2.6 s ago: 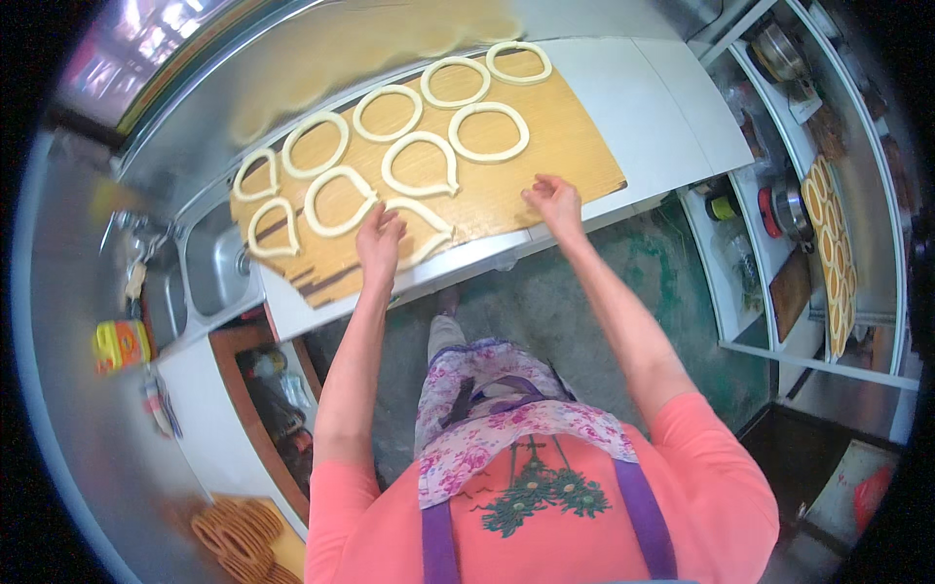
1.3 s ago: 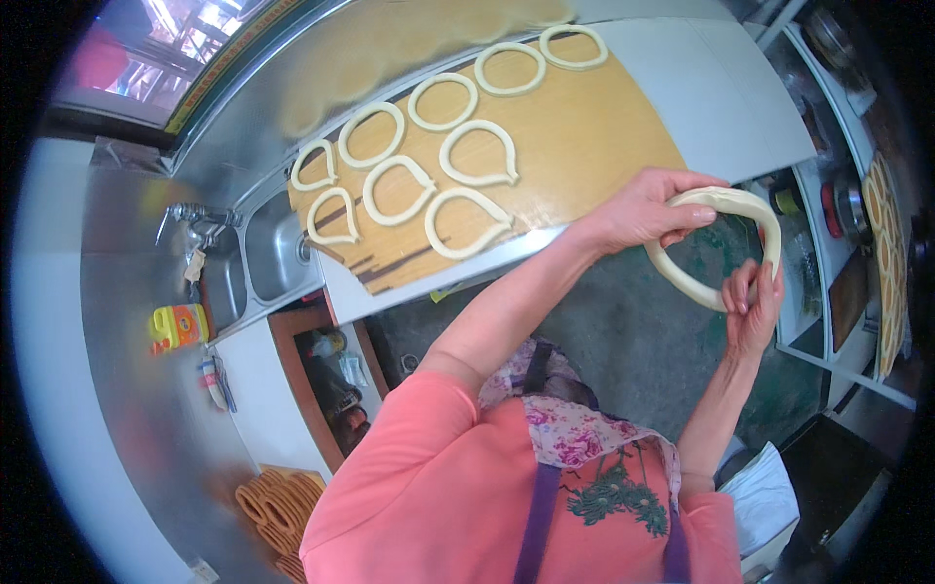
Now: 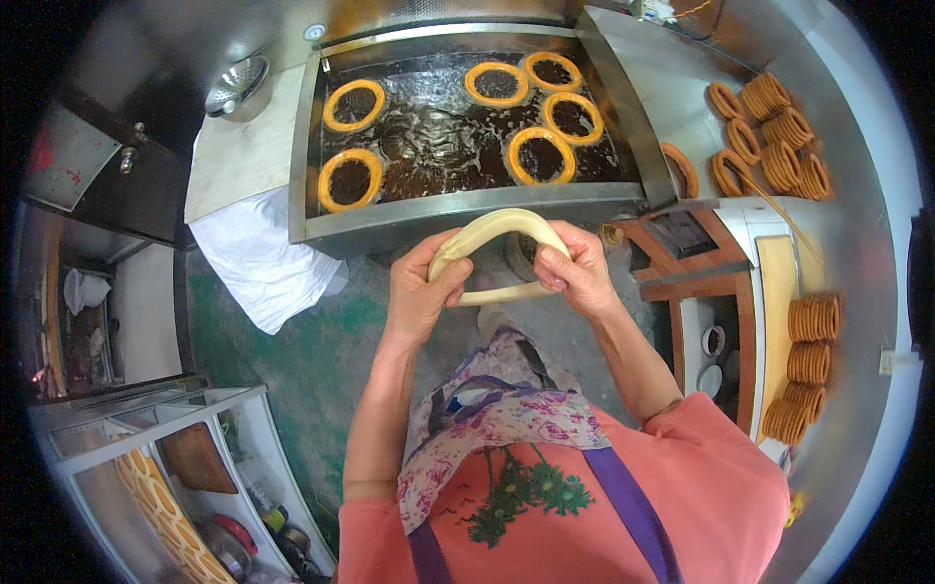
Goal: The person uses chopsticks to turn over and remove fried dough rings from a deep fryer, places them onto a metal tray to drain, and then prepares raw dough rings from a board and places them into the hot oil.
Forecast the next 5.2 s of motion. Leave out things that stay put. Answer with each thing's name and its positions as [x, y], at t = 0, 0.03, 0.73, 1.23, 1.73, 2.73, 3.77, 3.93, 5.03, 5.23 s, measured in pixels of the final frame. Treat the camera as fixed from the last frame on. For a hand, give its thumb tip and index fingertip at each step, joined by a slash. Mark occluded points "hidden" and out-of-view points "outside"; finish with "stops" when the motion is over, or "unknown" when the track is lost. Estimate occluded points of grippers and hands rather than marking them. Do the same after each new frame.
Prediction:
round raw dough ring: [500, 257] [502, 236] [485, 130] [452, 90] [409, 93] hidden hidden hidden hidden hidden
left hand: [469, 260]/[467, 232] [472, 239]/[470, 214] [466, 122]/[476, 114] [433, 87]/[440, 80] [390, 106]/[394, 98] [374, 389]/[362, 379] [577, 514]/[565, 522] [587, 549]/[579, 555] outside outside
right hand: [544, 250]/[528, 236] [544, 230]/[529, 217] [500, 140]/[499, 136] [472, 89]/[474, 85] [428, 90]/[424, 84] [625, 110]/[624, 106] [505, 478]/[494, 480] [537, 540]/[526, 544] outside outside

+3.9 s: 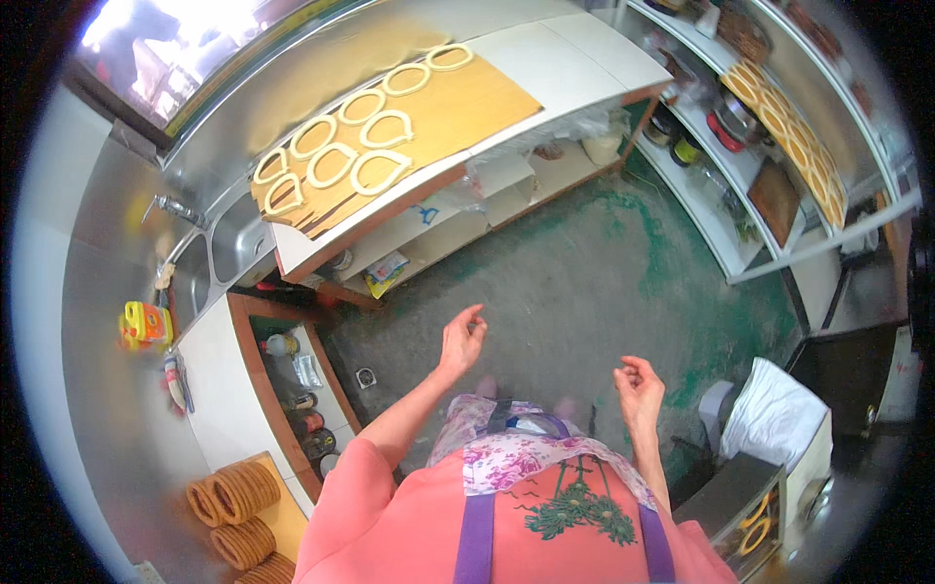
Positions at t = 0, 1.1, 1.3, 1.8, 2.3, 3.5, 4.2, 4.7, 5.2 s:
teardrop-shaped raw dough ring: [380, 172] [379, 175] [376, 171] [395, 130] [593, 167] [793, 524] [749, 579] outside outside
left hand: [481, 325]/[479, 306] [370, 186]/[362, 189] [369, 177]/[367, 182] [385, 127]/[387, 128] [606, 143]/[636, 163] [781, 530]/[790, 532] [765, 561]/[751, 569] outside outside
right hand: [619, 374]/[625, 362] [417, 177]/[416, 168] [414, 176]/[413, 165] [419, 163]/[424, 156] [625, 213]/[629, 206] [753, 540]/[755, 543] outside outside outside

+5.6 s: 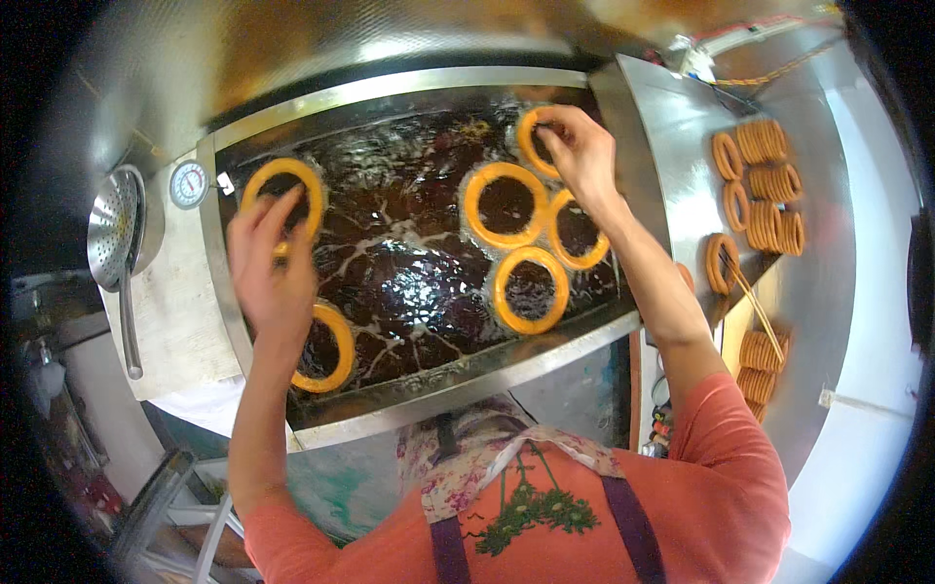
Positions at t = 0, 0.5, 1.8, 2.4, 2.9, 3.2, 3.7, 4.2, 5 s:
long wooden chopsticks: [752, 302] [752, 302] [589, 334] [392, 309] [469, 297] [489, 302] [408, 175] [378, 187] [541, 257]
golden fried dough ring: [283, 203] [283, 203] [283, 203] [283, 203] [283, 203] [283, 203] [283, 203] [270, 211] [295, 261]
left hand: [296, 225]/[295, 191] [348, 482]/[335, 483] [397, 449]/[384, 443] [385, 483]/[375, 480] [416, 473]/[406, 471] [417, 469]/[406, 467] [411, 479]/[402, 477] [394, 488]/[384, 484] [387, 466]/[377, 461]
right hand: [546, 132]/[546, 118] [713, 351]/[706, 361] [642, 326]/[626, 314] [400, 291]/[401, 287] [497, 275]/[490, 275] [506, 282]/[499, 277] [411, 161]/[417, 161] [428, 173]/[418, 175] [558, 244]/[549, 238]

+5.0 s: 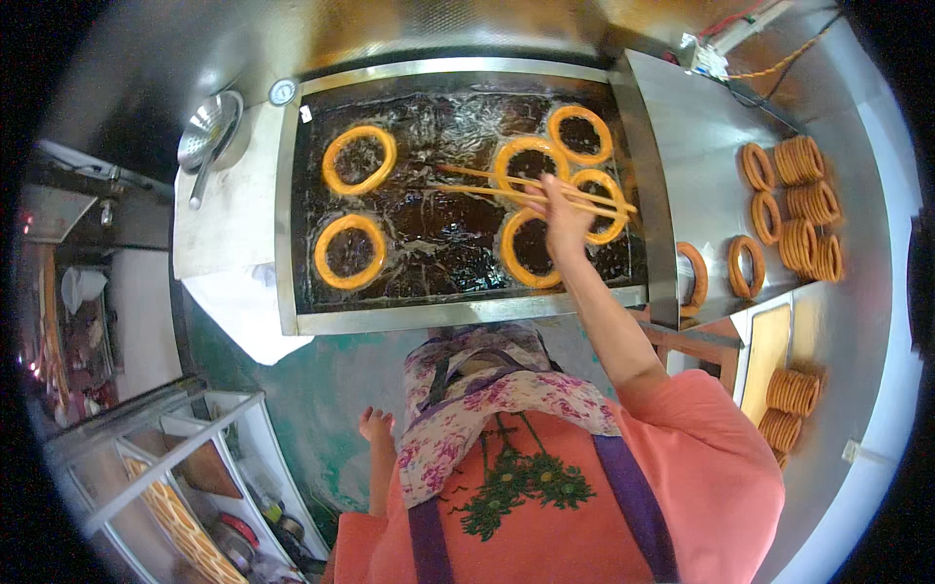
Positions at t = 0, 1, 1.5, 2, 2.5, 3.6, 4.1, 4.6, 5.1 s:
long wooden chopsticks: [538, 193] [591, 236] [632, 302] [596, 288] [657, 344] [638, 315] [673, 285] [615, 190] [618, 248]
golden fried dough ring: [530, 171] [523, 159] [525, 148] stops
golden fried dough ring: [535, 248] [535, 248] [535, 248] [528, 239] [548, 258] [500, 217] stops
golden fried dough ring: [593, 206] [593, 206] [593, 206] [593, 206] [593, 206] [594, 217] [579, 223] stops
left hand: [376, 410]/[369, 405] [353, 374]/[347, 367] [363, 370]/[361, 360] [366, 402]/[360, 393] [392, 414]/[385, 403] [370, 381]/[363, 369] [373, 396]/[368, 386] [345, 389]/[341, 378] [357, 375]/[356, 366]
right hand: [550, 179]/[546, 179] [626, 258]/[619, 255] [668, 317]/[662, 315] [626, 299]/[622, 296] [685, 349]/[678, 347] [659, 339]/[653, 334] [699, 305]/[691, 298] [634, 199]/[627, 200] [640, 266]/[631, 260]

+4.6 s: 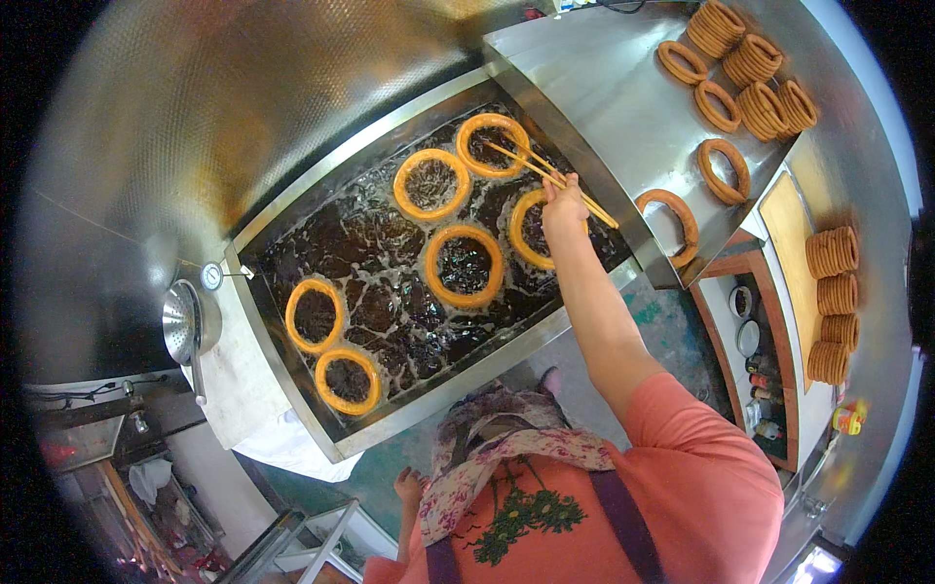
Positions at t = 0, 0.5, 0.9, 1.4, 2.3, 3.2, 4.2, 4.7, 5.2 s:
long wooden chopsticks: [552, 178] [586, 230] [594, 182] [527, 127] [535, 253] [670, 267] [560, 232] [528, 212] [528, 212]
golden fried dough ring: [492, 145] [496, 140] [496, 164] [496, 164] [496, 164] [496, 164] hidden hidden hidden
left hand: [416, 474]/[409, 465] [418, 460]/[414, 451] [436, 468]/[432, 459] [448, 479]/[443, 473] [444, 432]/[439, 425] [508, 441]/[504, 429] [654, 248]/[651, 237] [782, 258]/[782, 242] [733, 197]/[726, 193]
right hand: [575, 176]/[570, 180] [617, 236]/[605, 234] [618, 180]/[609, 177] [519, 120]/[519, 123] [541, 295]/[544, 294] [719, 302]/[724, 292] [735, 344]/[744, 325] [782, 371]/[785, 370] [787, 348]/[800, 340]

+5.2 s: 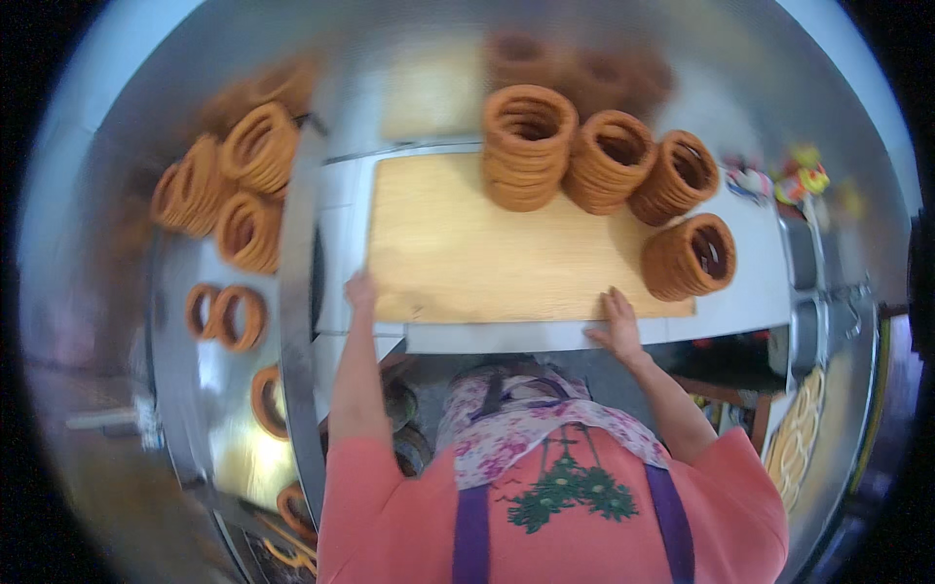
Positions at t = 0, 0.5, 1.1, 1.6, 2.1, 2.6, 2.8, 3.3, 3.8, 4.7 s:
rectangular wooden board: [519, 241] [541, 257] [587, 255] [570, 242] [552, 226] stops
short stack of fried dough rings: [248, 232] [248, 232] [248, 232] [248, 232] [248, 232] [268, 227] [258, 271] [249, 306] stops
tall stack of fried dough rings: [263, 147] [263, 147] [263, 147] [263, 147] [263, 147] [263, 147] [263, 147] [292, 145] [271, 181] [247, 192]
left hand: [385, 270]/[381, 270] [375, 263]/[372, 258] [435, 265]/[430, 253] [455, 258]/[445, 251] [221, 247]/[224, 246] [239, 221]/[260, 227] [231, 240]/[249, 255] [262, 163]/[279, 168] [246, 191]/[266, 191] [211, 197]/[227, 185]
right hand: [602, 334]/[617, 299] [603, 330]/[618, 298] [658, 320]/[671, 290] [669, 312]/[675, 286] [376, 206]/[380, 203] [281, 190]/[295, 203] [278, 218]/[296, 229] [316, 86]/[321, 105] [293, 126]/[299, 146] [267, 139]/[270, 153]

